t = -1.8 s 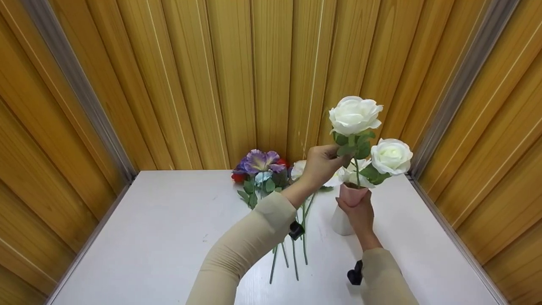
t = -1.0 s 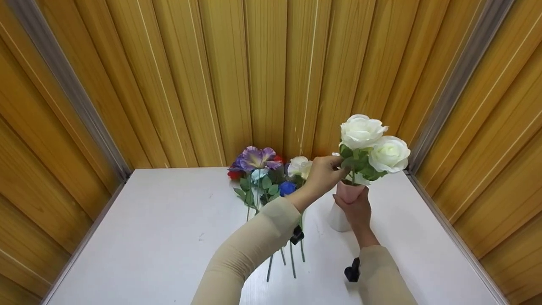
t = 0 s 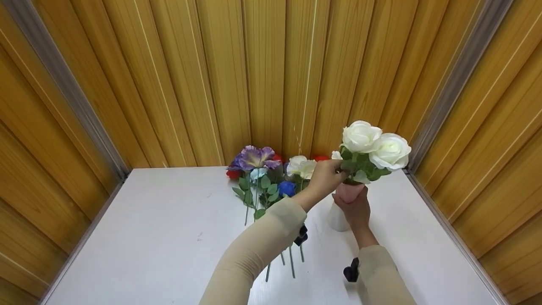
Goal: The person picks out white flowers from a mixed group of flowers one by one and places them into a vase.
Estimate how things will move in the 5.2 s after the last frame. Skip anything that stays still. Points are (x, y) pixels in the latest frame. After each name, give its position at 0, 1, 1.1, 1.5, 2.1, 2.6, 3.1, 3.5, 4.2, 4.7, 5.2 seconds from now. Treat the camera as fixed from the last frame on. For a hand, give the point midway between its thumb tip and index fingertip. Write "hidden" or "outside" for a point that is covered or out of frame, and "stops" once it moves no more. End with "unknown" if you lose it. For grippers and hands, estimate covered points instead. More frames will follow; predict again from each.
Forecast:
cream white rose: (361, 138) (360, 154) (361, 158) stops
left hand: (353, 172) (356, 184) (355, 187) (359, 188) (349, 180) (327, 161) (310, 174) (310, 189) (305, 200) stops

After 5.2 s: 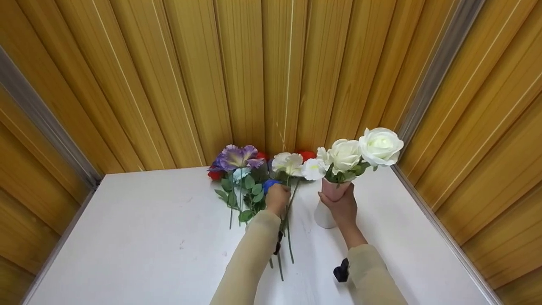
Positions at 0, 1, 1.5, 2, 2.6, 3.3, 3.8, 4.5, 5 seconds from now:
white iris: (288, 165) (287, 155) (275, 137) (278, 130) (274, 114) (296, 115) (321, 124) (328, 134) (325, 137)
left hand: (295, 198) (287, 178) (286, 168) (302, 160) (303, 144) (317, 151) (327, 158) (326, 167) (325, 174)

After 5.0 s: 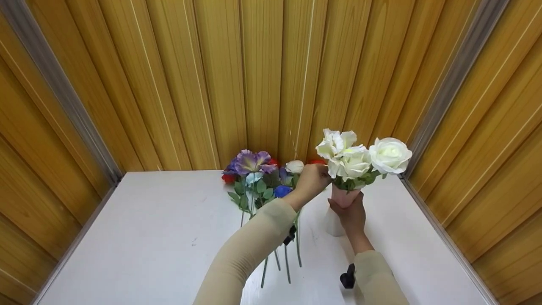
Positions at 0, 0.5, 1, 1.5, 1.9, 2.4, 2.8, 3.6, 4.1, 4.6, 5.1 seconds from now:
white iris: (336, 146) (335, 154) (332, 160) stops
left hand: (335, 180) (336, 184) (336, 188) (332, 183) (334, 185) (336, 185) (329, 182) (302, 187) (301, 208) (299, 212) (299, 212)

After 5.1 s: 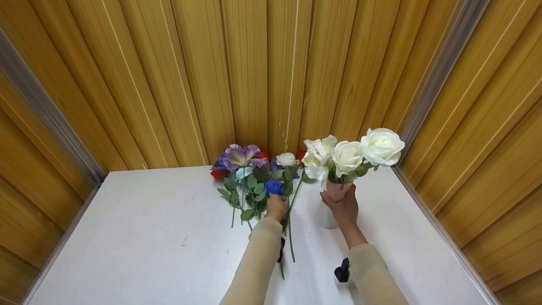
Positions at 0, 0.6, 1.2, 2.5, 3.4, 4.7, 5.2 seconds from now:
long-stemmed white rose: (286, 159) (287, 158) (294, 149) (283, 92) (314, 79) (315, 99) (312, 115)
left hand: (291, 206) (290, 207) (292, 200) (287, 162) (328, 163) (334, 154) (335, 155)

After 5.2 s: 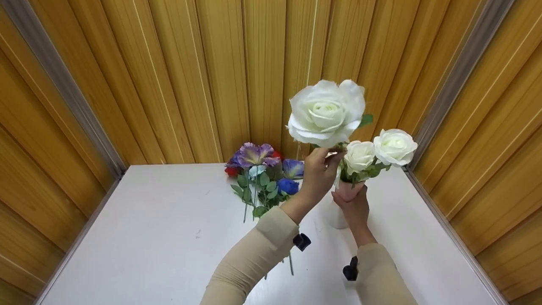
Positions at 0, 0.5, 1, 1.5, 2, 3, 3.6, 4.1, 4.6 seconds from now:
long-stemmed white rose: (327, 114) (346, 108) (339, 111) (328, 127) (344, 119) (341, 138) (338, 145) (337, 145) (338, 152)
left hand: (348, 154) (351, 158) (349, 162) (347, 169) (349, 167) (348, 177) (347, 179) (345, 174) (347, 175)

